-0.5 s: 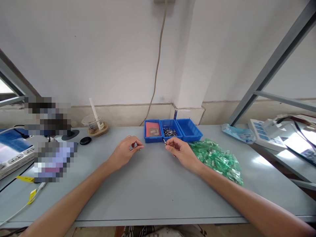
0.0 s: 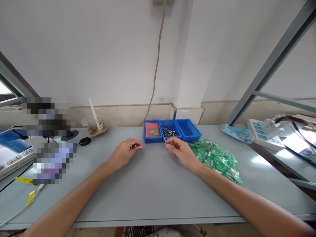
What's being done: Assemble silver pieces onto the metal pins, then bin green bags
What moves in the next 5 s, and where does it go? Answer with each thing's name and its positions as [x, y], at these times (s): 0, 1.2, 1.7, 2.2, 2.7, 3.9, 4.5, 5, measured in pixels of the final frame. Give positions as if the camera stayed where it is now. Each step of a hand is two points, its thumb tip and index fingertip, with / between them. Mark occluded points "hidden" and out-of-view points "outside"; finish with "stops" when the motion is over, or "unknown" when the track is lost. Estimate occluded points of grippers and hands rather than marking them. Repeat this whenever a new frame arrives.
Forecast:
metal pin: [165, 141] [156, 158] [158, 154] [168, 147] [173, 137] [169, 139] [175, 135] [157, 152]
small silver piece: [142, 149] [152, 160] [152, 161] [145, 151] [143, 149] [145, 150] [146, 152] [154, 153]
left hand: [142, 146]/[141, 149] [152, 155]/[152, 155] [152, 156]/[152, 157] [144, 148]/[149, 144] [142, 146]/[147, 144] [142, 149]/[144, 150] [144, 151]/[141, 153] [150, 153]/[149, 155]
right hand: [166, 144]/[166, 145] [159, 159]/[158, 162] [161, 153]/[163, 156] [171, 141]/[174, 144] [174, 135]/[174, 139] [169, 139]/[169, 145] [176, 132]/[177, 142] [159, 155]/[159, 153]

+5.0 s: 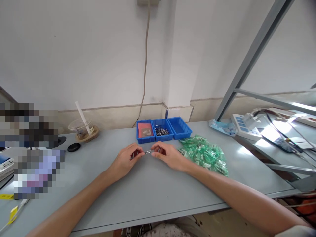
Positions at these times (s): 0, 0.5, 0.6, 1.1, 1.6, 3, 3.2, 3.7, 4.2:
metal pin: [151, 151] [151, 153] [151, 153] [158, 146] [160, 147] [161, 139] [159, 141] [157, 143] [159, 139]
small silver piece: [148, 153] [149, 154] [149, 153] [146, 150] [144, 155] [142, 159] [142, 159] [144, 156] [142, 156]
left hand: [143, 153]/[143, 155] [145, 155]/[144, 157] [145, 154]/[144, 157] [141, 152]/[141, 157] [141, 153]/[138, 160] [141, 154]/[136, 161] [141, 155]/[136, 161] [141, 156]/[139, 158] [140, 154]/[139, 157]
right hand: [152, 154]/[152, 152] [152, 153]/[154, 156] [153, 153]/[154, 155] [161, 146]/[164, 147] [161, 139]/[162, 142] [162, 139]/[160, 145] [162, 140]/[159, 142] [161, 144]/[162, 148] [162, 140]/[158, 144]

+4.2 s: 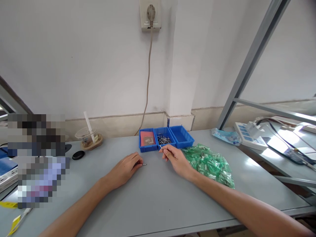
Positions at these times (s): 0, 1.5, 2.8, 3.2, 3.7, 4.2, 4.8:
metal pin: [161, 147] [161, 147] [168, 140] [158, 159] [152, 168] [155, 155] [157, 152]
left hand: [142, 163]/[141, 166] [139, 166]/[139, 167] [142, 170]/[141, 170] [141, 167]/[141, 165] [146, 168]/[145, 171] [148, 170]/[151, 163] [143, 166]/[145, 162]
right hand: [164, 149]/[160, 153] [163, 147]/[167, 153] [171, 139]/[170, 141] [160, 159]/[158, 161] [155, 171]/[151, 170] [160, 155]/[159, 158] [163, 152]/[161, 155]

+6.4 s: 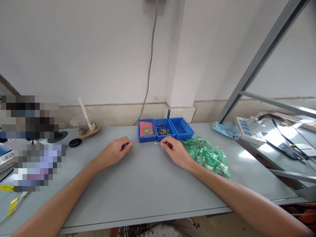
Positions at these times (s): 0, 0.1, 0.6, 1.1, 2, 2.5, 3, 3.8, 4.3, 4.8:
left hand: [132, 145]/[130, 150] [131, 144]/[130, 147] [130, 141]/[129, 141] [116, 129]/[113, 135] [123, 133]/[122, 137] [129, 144]/[129, 148] unknown

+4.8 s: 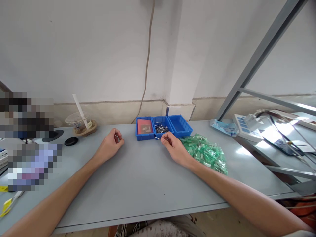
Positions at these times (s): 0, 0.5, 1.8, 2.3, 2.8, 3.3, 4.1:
left hand: [123, 140]/[120, 137] [125, 141]/[126, 128] [126, 144]/[126, 126] [128, 143]/[127, 131] [128, 144]/[131, 137] [128, 144]/[130, 139] [129, 144]/[131, 140]
right hand: [163, 139]/[163, 142] [163, 139]/[162, 142] [165, 134]/[166, 144] [163, 137]/[164, 138] [164, 133]/[169, 143] [169, 129]/[167, 127] [196, 164]/[189, 144]

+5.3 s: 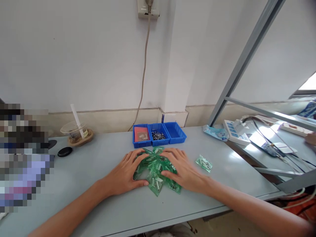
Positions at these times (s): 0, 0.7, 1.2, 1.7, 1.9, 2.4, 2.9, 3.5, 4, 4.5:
pile of green bags: [158, 170] [159, 169] [157, 173] stops
left hand: [148, 184]/[150, 156] [151, 183]/[154, 158] [160, 165]/[159, 149] [156, 161]/[158, 151] [158, 157]/[156, 157] [152, 154]/[149, 158] [153, 157]/[148, 160] [153, 157]/[148, 160] [151, 159]/[151, 162] [152, 158]/[151, 161]
right hand: [163, 171]/[160, 156] [172, 168]/[168, 151] [162, 161]/[156, 157] [161, 150]/[156, 148] [160, 150]/[158, 143] [158, 151]/[158, 153] [155, 159]/[156, 158] [156, 156]/[159, 158] [155, 159]/[161, 160] [155, 157]/[160, 159]

